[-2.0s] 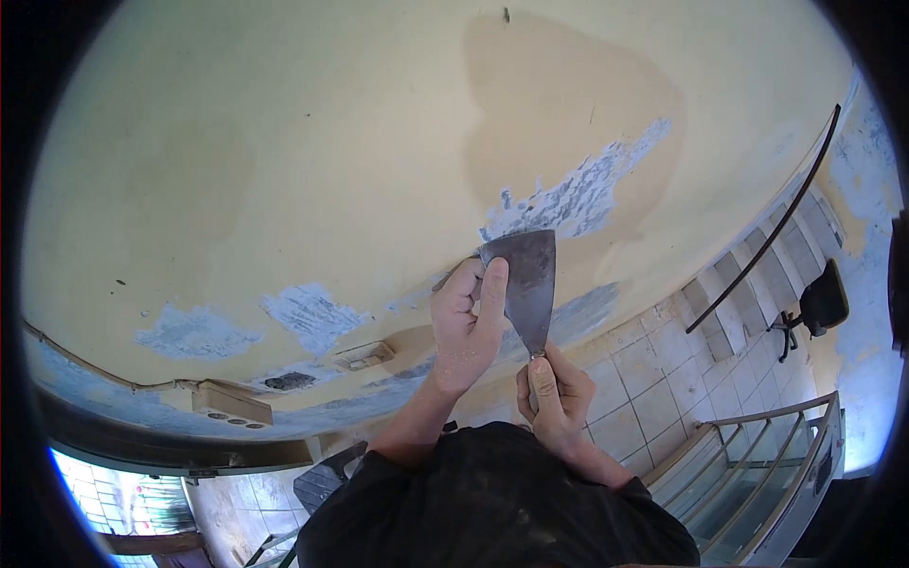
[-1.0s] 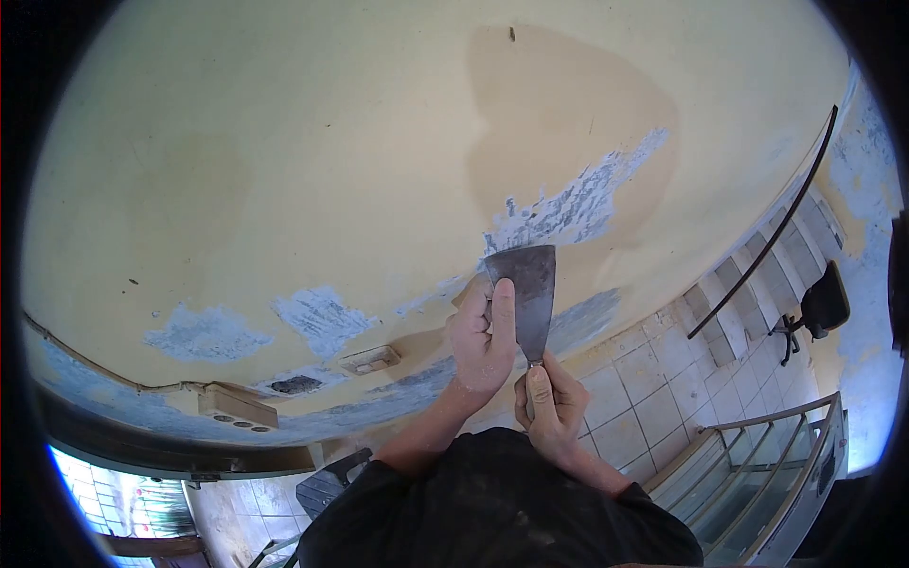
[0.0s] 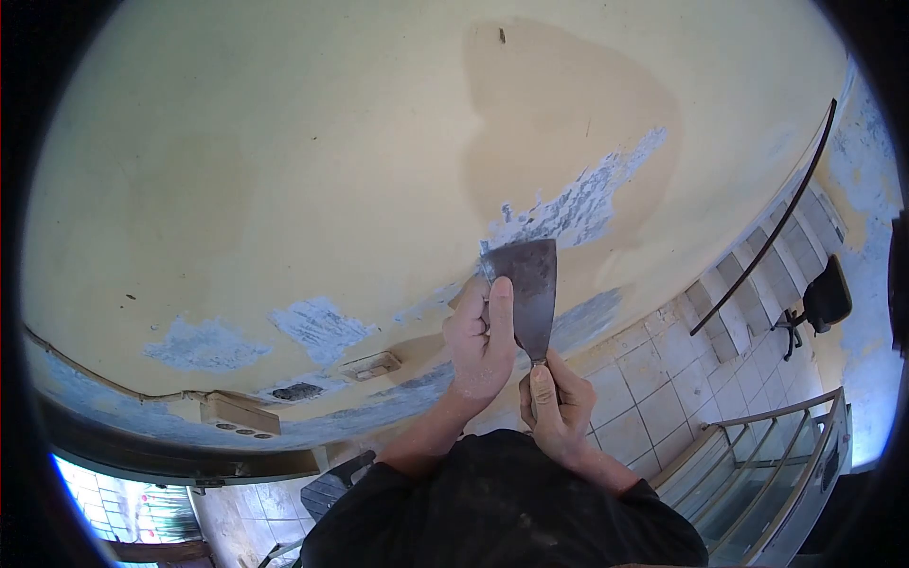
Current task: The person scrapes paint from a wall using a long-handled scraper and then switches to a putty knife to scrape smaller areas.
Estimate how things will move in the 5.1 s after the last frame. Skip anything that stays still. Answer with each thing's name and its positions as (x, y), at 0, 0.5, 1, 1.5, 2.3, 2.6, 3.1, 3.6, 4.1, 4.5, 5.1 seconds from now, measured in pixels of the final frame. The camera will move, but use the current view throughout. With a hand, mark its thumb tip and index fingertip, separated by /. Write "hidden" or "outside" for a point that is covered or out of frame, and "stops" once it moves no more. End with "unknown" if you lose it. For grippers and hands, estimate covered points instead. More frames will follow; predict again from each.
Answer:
metal putty knife: (531, 307) (530, 305) (527, 300) (525, 299) (530, 316) (526, 311) (523, 322) (521, 322) (520, 320) (513, 314) (515, 312)
left hand: (501, 283)/(500, 314) (498, 278)/(504, 301) (493, 276)/(499, 306) (491, 276)/(505, 288) (496, 289)/(511, 307) (490, 284)/(499, 303) (491, 292)/(501, 311) (485, 291)/(496, 308) (483, 289)/(499, 303) stops

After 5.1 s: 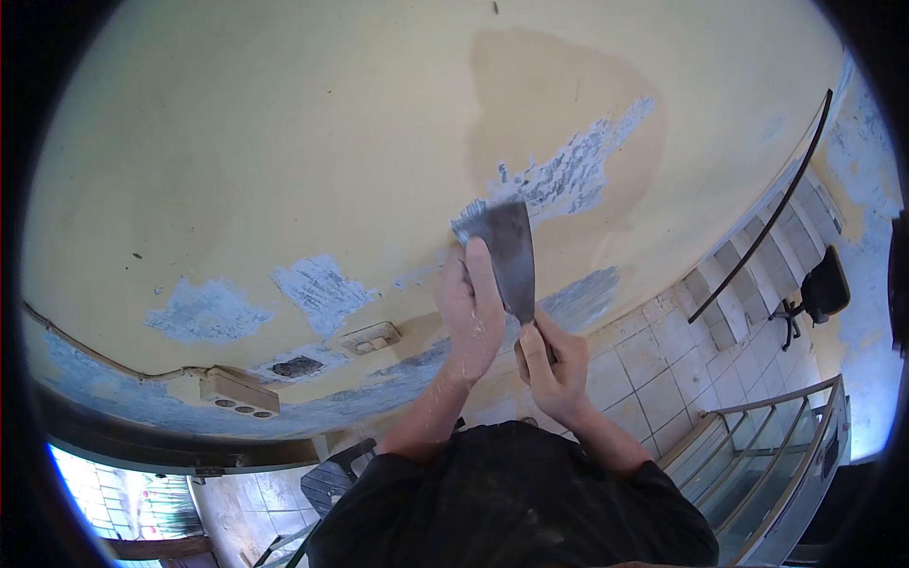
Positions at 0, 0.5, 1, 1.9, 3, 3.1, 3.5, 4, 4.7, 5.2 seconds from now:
metal putty knife: (513, 274) (517, 283) (518, 288) (532, 276) (539, 261) (537, 264) (545, 244) (527, 271) (529, 259) (542, 260)
left hand: (476, 246)/(491, 261) (479, 251)/(494, 258) (484, 251)/(492, 278) (507, 246)/(513, 266) (510, 213)/(516, 250) (509, 215)/(513, 255) (527, 184)/(532, 219) (504, 238)/(508, 267) (508, 217)/(511, 250) (522, 221)/(520, 252)
right hand: (525, 332)/(519, 298) (529, 335)/(524, 303) (530, 356)/(515, 346) (547, 341)/(549, 297) (555, 334)/(561, 284) (549, 339)/(555, 289) (547, 316)/(556, 269) (538, 341)/(545, 295) (535, 333)/(543, 288) (550, 331)/(556, 285)

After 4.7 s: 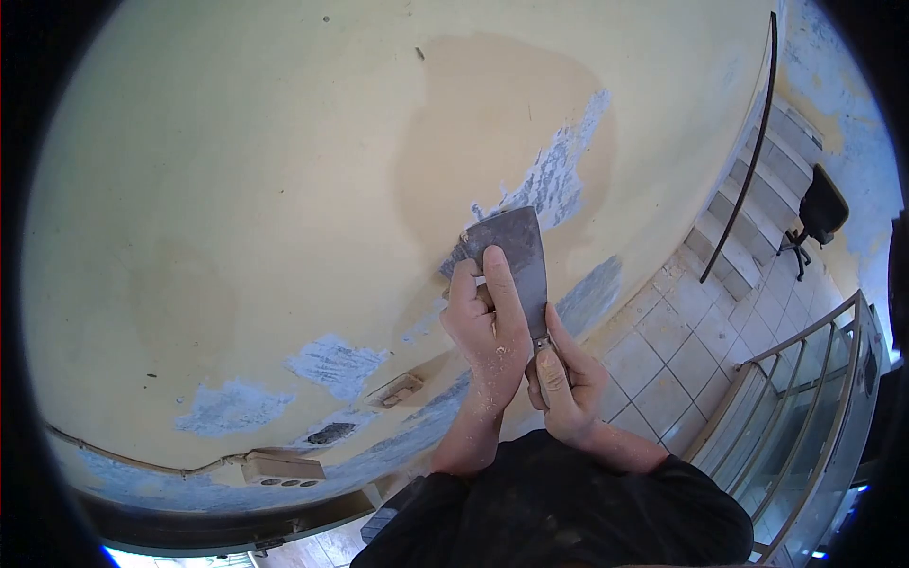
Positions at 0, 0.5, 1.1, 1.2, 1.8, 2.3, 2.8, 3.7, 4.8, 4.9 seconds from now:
metal putty knife: (524, 287) (537, 284) (545, 274) (547, 273) (546, 263) (543, 257) (538, 247) (549, 253) (560, 223) (565, 220)
left hand: (493, 253)/(504, 283) (508, 254)/(513, 282) (513, 251)/(526, 268) (510, 252)/(524, 266) (509, 241)/(519, 252) (506, 238)/(519, 255) (501, 219)/(514, 241) (514, 220)/(524, 238) (526, 187)/(535, 217) (529, 190)/(541, 215)
right hand: (547, 356)/(545, 309) (562, 350)/(557, 303) (573, 347)/(571, 301) (570, 346)/(571, 299) (569, 340)/(569, 290) (570, 339)/(569, 288) (564, 329)/(564, 278) (577, 325)/(572, 276) (584, 301)/(578, 252) (595, 297)/(585, 249)

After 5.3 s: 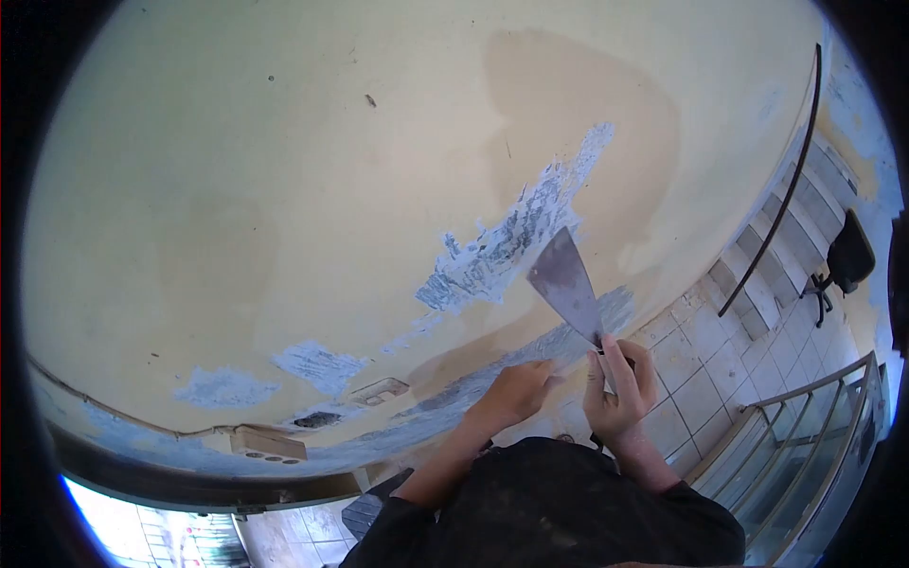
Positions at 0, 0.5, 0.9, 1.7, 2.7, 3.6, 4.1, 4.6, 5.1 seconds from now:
metal putty knife: (575, 300) (534, 299) (533, 304) (545, 293) (547, 289) (549, 284) (550, 281) (552, 268) (543, 289)
left hand: (563, 373)/(556, 364) (499, 273)/(504, 306) (496, 264)/(501, 294) (506, 254)/(506, 294) (506, 252)/(515, 284) (509, 250)/(525, 264) (505, 244)/(522, 264) (507, 225)/(522, 268) (504, 254)/(514, 300)
right hand: (593, 359)/(607, 336) (556, 362)/(565, 327) (552, 388)/(547, 341) (565, 372)/(555, 336) (566, 369)/(560, 328) (571, 365)/(564, 323) (568, 361)/(566, 320) (578, 336)/(568, 301) (568, 361)/(571, 309)

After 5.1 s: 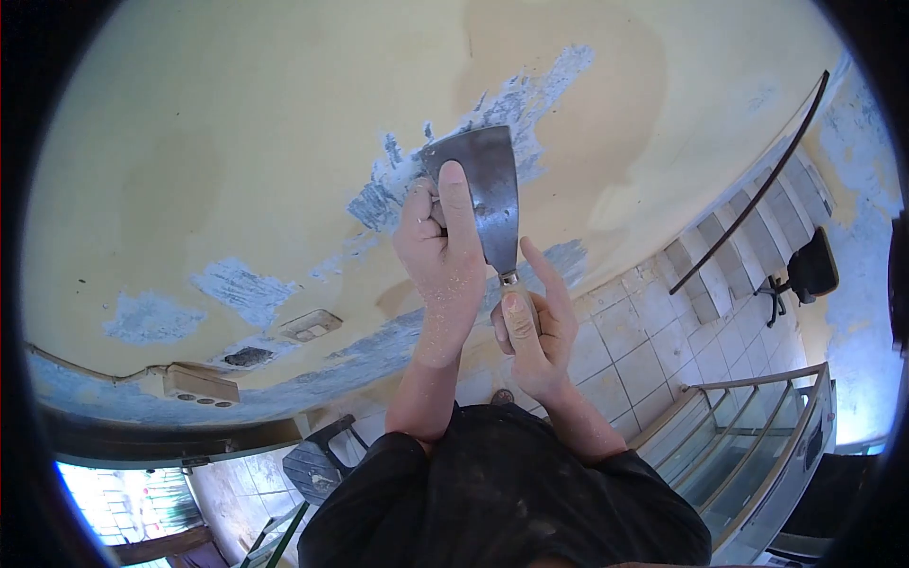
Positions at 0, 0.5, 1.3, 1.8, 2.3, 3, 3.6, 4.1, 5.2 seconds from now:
metal putty knife: (493, 214) (495, 215) (507, 211) (503, 215) (502, 208) (496, 214) (500, 200) (508, 181) (505, 159)
left hand: (452, 169)/(459, 223) (452, 166)/(458, 216) (471, 166)/(474, 211) (468, 161)/(471, 211) (469, 150)/(474, 191) (461, 165)/(465, 206) (461, 144)/(465, 186) (467, 124)/(469, 177) (453, 85)/(467, 146)
right hand: (514, 300)/(522, 244) (514, 297)/(521, 244) (522, 298)/(530, 243) (520, 307)/(526, 250) (513, 306)/(525, 250) (512, 305)/(523, 248) (515, 295)/(521, 241) (526, 279)/(529, 225) (520, 264)/(526, 200)

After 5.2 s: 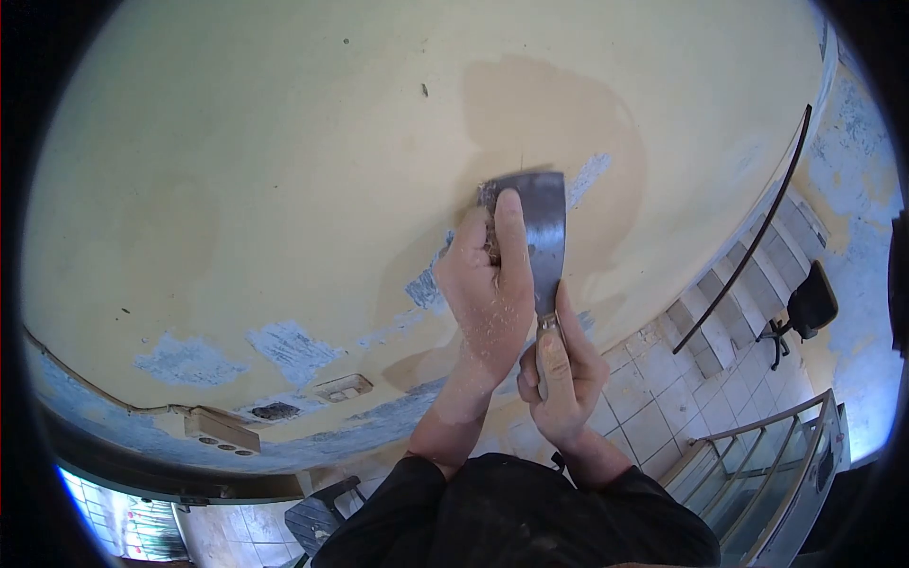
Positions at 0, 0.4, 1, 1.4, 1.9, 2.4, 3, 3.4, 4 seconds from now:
metal putty knife: (541, 256) (533, 281) (537, 263) (544, 244) (514, 299) (530, 226) (520, 288) (513, 300) (510, 295)
left hand: (508, 197)/(513, 245) (506, 234)/(501, 282) (505, 213)/(507, 261) (514, 194)/(516, 242) (484, 259)/(490, 291) (486, 172)/(494, 215) (494, 253)/(496, 293) (485, 265)/(488, 304) (478, 263)/(484, 295)
right hand: (550, 339)/(553, 286) (549, 361)/(551, 310) (549, 346)/(551, 295) (555, 332)/(559, 279) (528, 374)/(535, 325) (540, 320)/(543, 265) (535, 363)/(541, 314) (532, 369)/(535, 321) (527, 374)/(531, 326)

